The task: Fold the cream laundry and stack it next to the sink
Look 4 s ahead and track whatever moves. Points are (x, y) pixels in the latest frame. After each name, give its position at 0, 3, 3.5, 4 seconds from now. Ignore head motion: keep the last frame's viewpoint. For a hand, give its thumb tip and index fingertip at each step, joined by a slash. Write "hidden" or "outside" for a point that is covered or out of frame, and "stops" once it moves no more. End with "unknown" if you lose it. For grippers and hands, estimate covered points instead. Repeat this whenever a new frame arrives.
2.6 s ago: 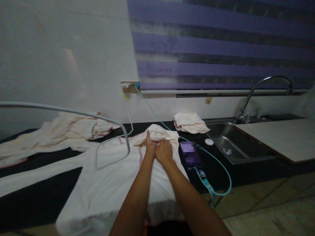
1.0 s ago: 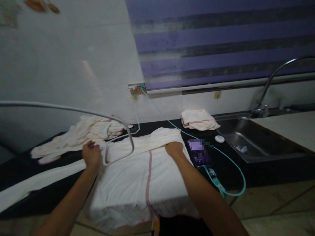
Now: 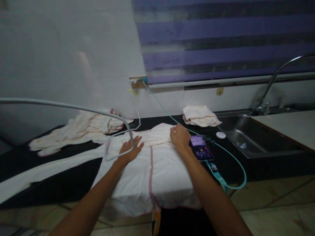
right hand: (174, 128)/(175, 130) (164, 135)/(170, 130) stops

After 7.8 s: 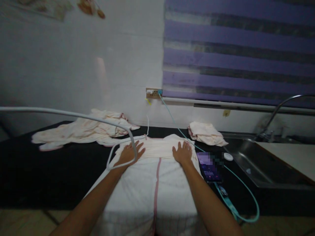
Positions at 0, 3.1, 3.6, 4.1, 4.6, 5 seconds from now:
cream long-sleeved shirt with pink trim: (157, 177) (155, 184) (154, 161) (153, 163) (147, 180) (147, 181)
right hand: (174, 147)/(180, 143) (233, 200)/(226, 197) (191, 133)/(190, 137) (165, 158)/(168, 151) (164, 154)/(165, 148) (161, 156)/(166, 148)

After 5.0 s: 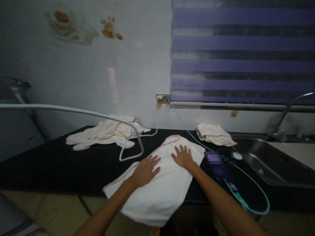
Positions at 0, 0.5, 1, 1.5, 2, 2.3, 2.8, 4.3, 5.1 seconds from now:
cream long-sleeved shirt with pink trim: (161, 177) (172, 178) (175, 177) (177, 168) (175, 168) (177, 169) (178, 172) (181, 190) (176, 161)
left hand: (159, 170)/(160, 162) (170, 182)/(165, 168) (171, 168)/(168, 158) (172, 163)/(170, 153) (155, 177)/(155, 168) (148, 213)/(161, 190) (148, 205)/(170, 189) (146, 213)/(150, 207) (157, 143)/(157, 139)
right hand: (172, 155)/(176, 148) (156, 145)/(158, 140) (173, 155)/(179, 149) (177, 150)/(182, 143) (186, 178)/(182, 169) (195, 215)/(188, 187) (201, 205)/(188, 189) (229, 223)/(215, 219) (190, 145)/(190, 138)

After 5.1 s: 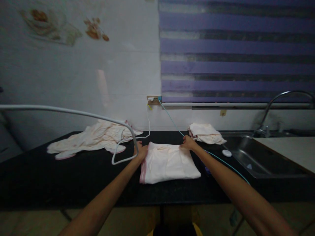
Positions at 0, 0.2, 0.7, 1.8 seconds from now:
left hand: (149, 146)/(149, 142) (165, 153)/(167, 147) (156, 165)/(154, 158) (156, 152)/(158, 146)
right hand: (182, 145)/(182, 139) (178, 146)/(178, 141) (171, 157)/(172, 150) (176, 153)/(176, 148)

